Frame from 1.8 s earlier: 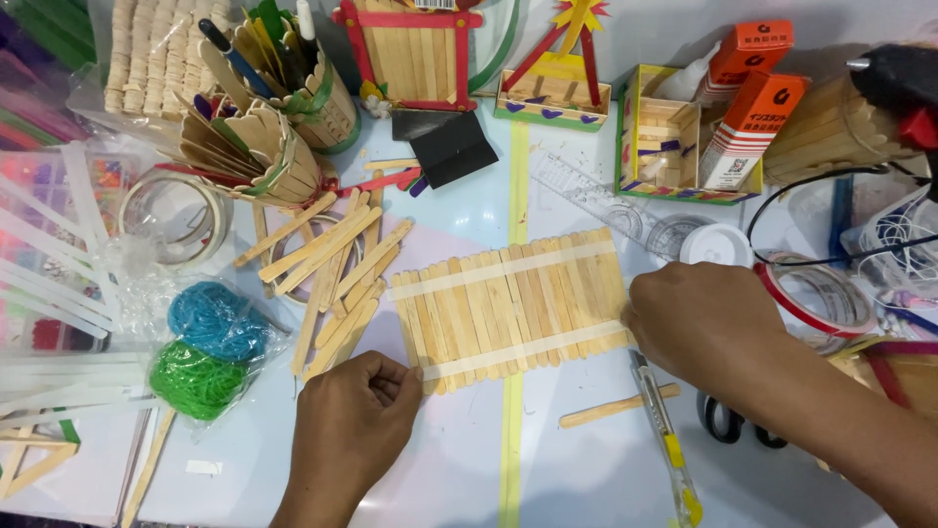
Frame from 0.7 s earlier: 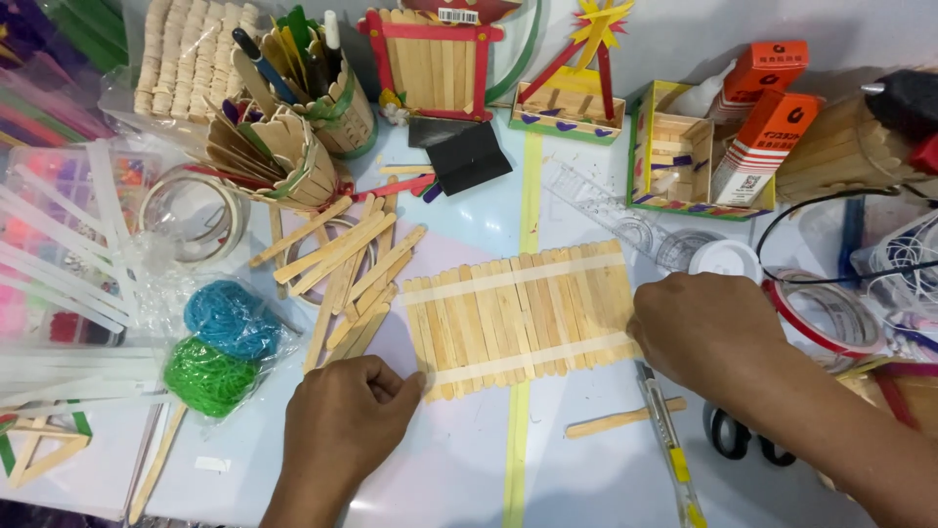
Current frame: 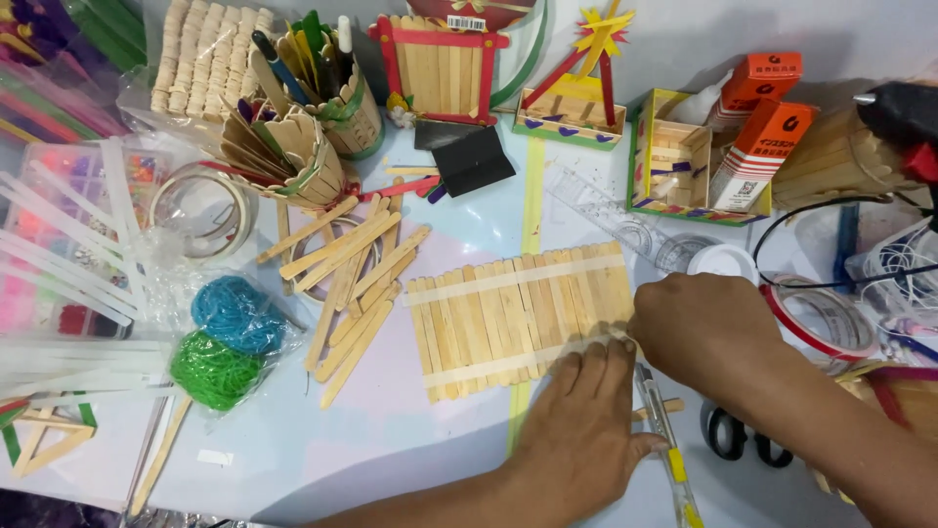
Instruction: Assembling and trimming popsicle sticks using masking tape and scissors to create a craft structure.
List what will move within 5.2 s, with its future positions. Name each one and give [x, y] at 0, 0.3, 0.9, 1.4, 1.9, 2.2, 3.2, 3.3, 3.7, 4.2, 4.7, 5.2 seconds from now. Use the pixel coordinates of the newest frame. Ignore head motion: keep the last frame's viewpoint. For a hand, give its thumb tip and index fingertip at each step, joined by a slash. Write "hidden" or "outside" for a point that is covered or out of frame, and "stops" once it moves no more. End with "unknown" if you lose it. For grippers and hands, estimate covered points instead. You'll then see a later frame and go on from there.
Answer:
taped popsicle stick panel: [520, 320] [520, 320] [520, 320] [520, 320] [522, 322] [527, 323] [534, 308] [537, 310] [532, 357] [512, 389] [514, 388] [489, 392]
masking tape roll: hidden hidden hidden hidden hidden [664, 334] [706, 303] [700, 299] [703, 300] [657, 298] [654, 314] [638, 339]
left hand: [667, 439]/[629, 342] [615, 435]/[565, 345] [516, 458]/[458, 372] [506, 456]/[438, 381] [667, 435]/[631, 356] [674, 445]/[639, 340] [621, 307]/[643, 244] [623, 277]/[599, 173] [556, 331]/[561, 315] [526, 378]/[548, 352] [520, 378]/[546, 353] [511, 371]/[525, 352]
right hand: [674, 326]/[671, 339] [665, 324]/[675, 347] [662, 322]/[679, 351] [665, 320]/[680, 350] [676, 333]/[671, 338] [653, 327]/[673, 311] [705, 322]/[672, 295] [715, 316]/[674, 291] [752, 303]/[697, 299] [689, 294]/[645, 303] [698, 322]/[656, 309] [757, 463]/[762, 415]

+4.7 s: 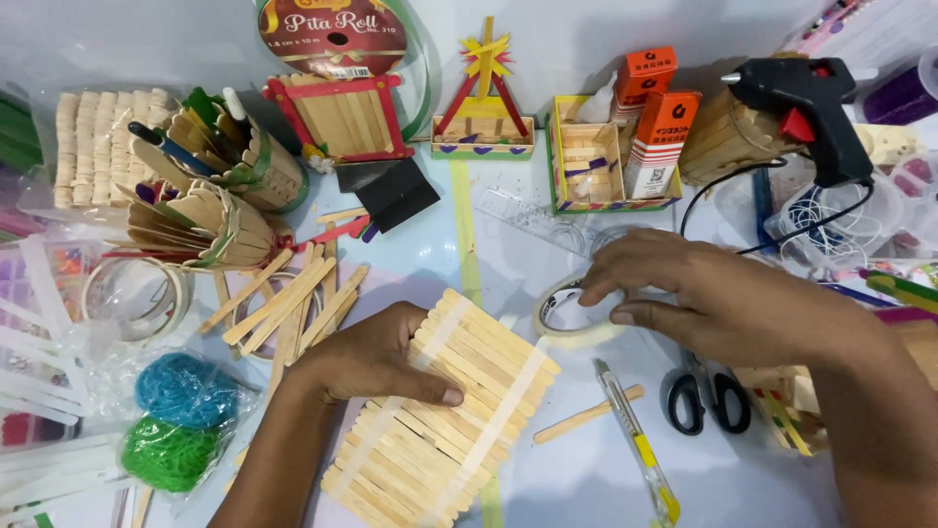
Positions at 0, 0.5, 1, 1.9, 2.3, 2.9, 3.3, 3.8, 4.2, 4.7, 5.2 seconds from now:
taped popsicle stick panel: [443, 415] [421, 423] [437, 429] [397, 446] [397, 446] [397, 446] [397, 446] [397, 446] [397, 446] [397, 446] [450, 384]
masking tape roll: [580, 311] [570, 338] [570, 338] [545, 293] [547, 285] [570, 295] [574, 291] [590, 289] [618, 454] [582, 456] [582, 456]
black-handled scissors: [703, 381] [703, 381] [697, 363] [702, 387] [631, 415] [596, 396] [596, 392] [612, 387] [613, 368] [618, 368] [630, 345]
left hand: [456, 401]/[488, 369] [451, 395]/[469, 372] [487, 355]/[495, 304] [547, 341]/[544, 337] [537, 341]/[536, 331] [555, 352]/[556, 348] [559, 348]/[562, 343] [580, 350]/[581, 343] [638, 508]/[613, 509] [503, 316]/[468, 245] [475, 287]/[462, 236]
right hand: [614, 314]/[578, 307] [716, 432]/[715, 383] [699, 422]/[716, 375] [716, 431]/[709, 379] [667, 459]/[636, 399] [609, 433]/[591, 377] [610, 428]/[594, 371] [613, 407]/[602, 364] [629, 392]/[602, 362] [621, 400]/[601, 364] [635, 380]/[620, 338]

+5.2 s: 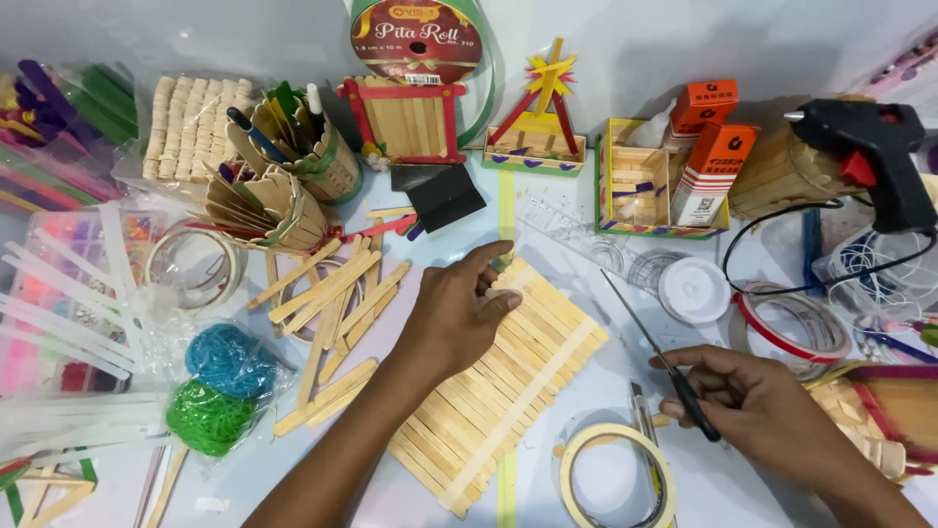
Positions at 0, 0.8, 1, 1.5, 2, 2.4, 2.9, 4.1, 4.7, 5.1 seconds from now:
taped popsicle stick panel: [491, 384] [481, 403] [481, 403] [481, 403] [481, 403] [481, 403] [481, 403] [497, 382] [470, 399] [505, 386]
black-handled scissors: [670, 370] [630, 356] [621, 363] [642, 336] [653, 316] [650, 319] [641, 321] [623, 307] [602, 299] [642, 292]
left hand: [516, 295]/[508, 245] [590, 363]/[577, 332] [581, 343]/[577, 343] [491, 293]/[523, 286] [401, 260]/[426, 252] [401, 273]/[406, 282] [403, 277]/[399, 267] [480, 373]/[459, 308] [512, 274]/[506, 269] [500, 256]/[501, 267]
right hand: [666, 408]/[653, 364] [637, 400]/[643, 333] [631, 406]/[634, 341] [658, 383]/[657, 312] [663, 362]/[663, 295] [659, 367]/[657, 298] [654, 371]/[651, 306] [631, 340]/[622, 299] [589, 337]/[598, 289] [615, 302]/[626, 257]

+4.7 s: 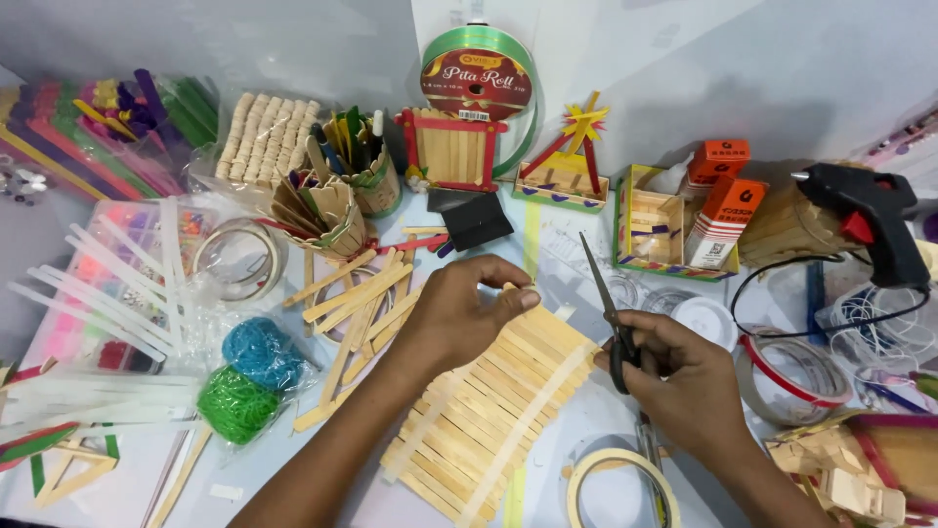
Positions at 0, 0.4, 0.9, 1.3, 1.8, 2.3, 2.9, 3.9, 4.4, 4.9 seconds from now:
taped popsicle stick panel: [491, 403] [524, 394] [516, 332] [502, 295] [520, 346] [510, 407] [485, 399] [491, 390] stops
black-handled scissors: [616, 326] [653, 321] [641, 332] [617, 334] [648, 301] [545, 290] [663, 356] [637, 387] stops
left hand: [536, 293]/[529, 289] [525, 276]/[525, 286] [458, 236]/[458, 238] [405, 240]/[406, 242] [427, 374]/[376, 328] [479, 388]/[443, 294] [530, 343]/[463, 333] [527, 340]/[455, 324] [524, 339]/[454, 323] [527, 344]/[459, 334]
right hand: [601, 360]/[612, 316] [628, 329]/[639, 289] [627, 357]/[636, 324] [605, 373]/[606, 325] [629, 319]/[640, 277] [555, 321]/[534, 285] [664, 408]/[651, 349] [665, 428]/[639, 381] [670, 423]/[639, 374] [675, 425]/[644, 378]

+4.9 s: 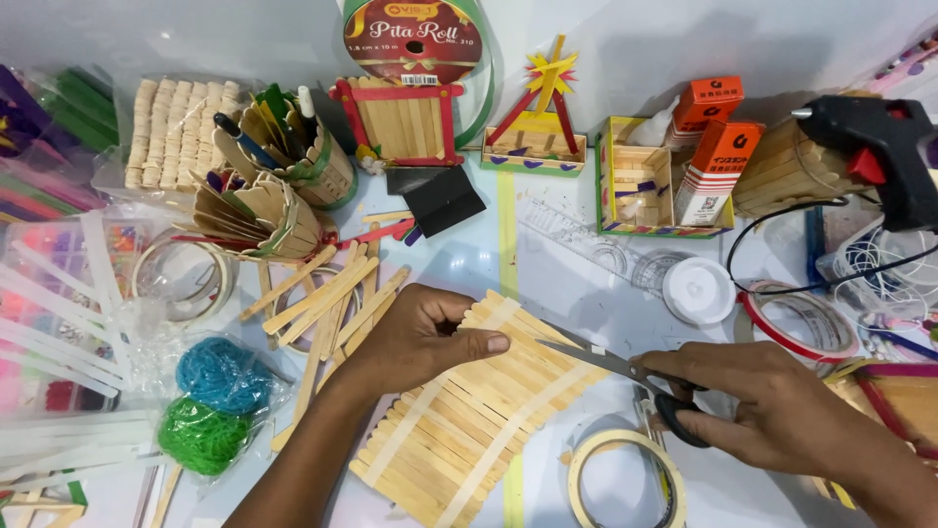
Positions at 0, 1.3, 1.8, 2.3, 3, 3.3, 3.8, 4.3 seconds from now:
taped popsicle stick panel: [472, 408] [479, 414] [480, 422] [485, 427] [491, 413] [485, 401] stops
black-handled scissors: [638, 374] [615, 354] [588, 346] [588, 343] [653, 293] [659, 292] [590, 351] [681, 320]
left hand: [506, 343]/[430, 341] [516, 349]/[439, 342] [528, 357]/[452, 354] [529, 354]/[451, 346] [514, 326]/[442, 336] [506, 298]/[493, 232] [553, 327]/[552, 340] [406, 310]/[408, 303]
right hand: [673, 411]/[638, 362] [636, 408]/[608, 343] [617, 391]/[586, 332] [621, 383]/[584, 327] [670, 327]/[644, 283] [662, 330]/[663, 280] [595, 365]/[590, 313] [693, 369]/[702, 313]

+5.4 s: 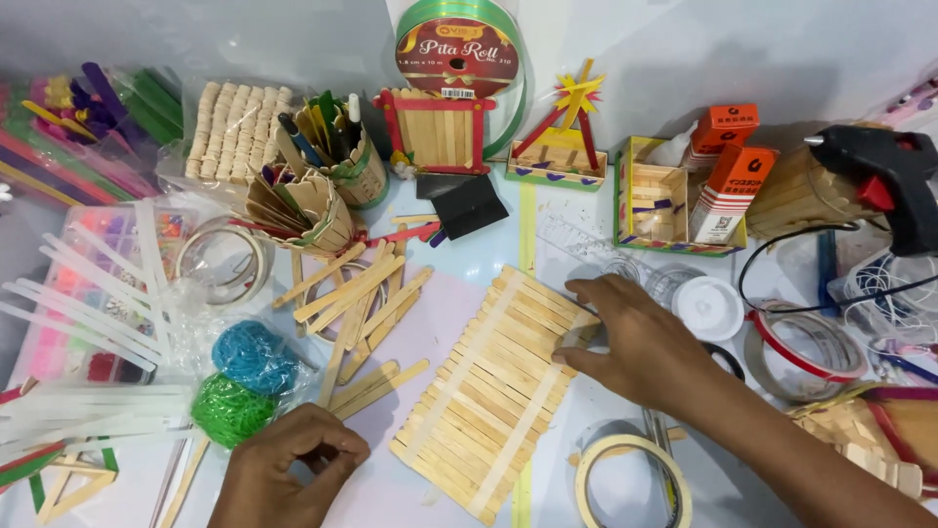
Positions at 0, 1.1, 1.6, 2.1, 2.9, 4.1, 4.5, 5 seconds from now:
taped popsicle stick panel: [495, 393] [603, 257] [624, 247] [565, 268] [526, 305] [510, 303] [510, 294] [495, 272]
left hand: [361, 455]/[367, 455] [469, 376]/[425, 298] [528, 314]/[515, 270] [561, 329]/[530, 371] [560, 347]/[562, 324] [558, 348]/[554, 319] [555, 345]/[551, 308] [521, 333]/[494, 271]
right hand: [559, 358]/[569, 288] [713, 256]/[718, 242] [730, 258]/[731, 241] [650, 290]/[646, 284] [581, 332]/[583, 323] [578, 326]/[580, 323] [579, 327]/[580, 317] [672, 345]/[665, 330]

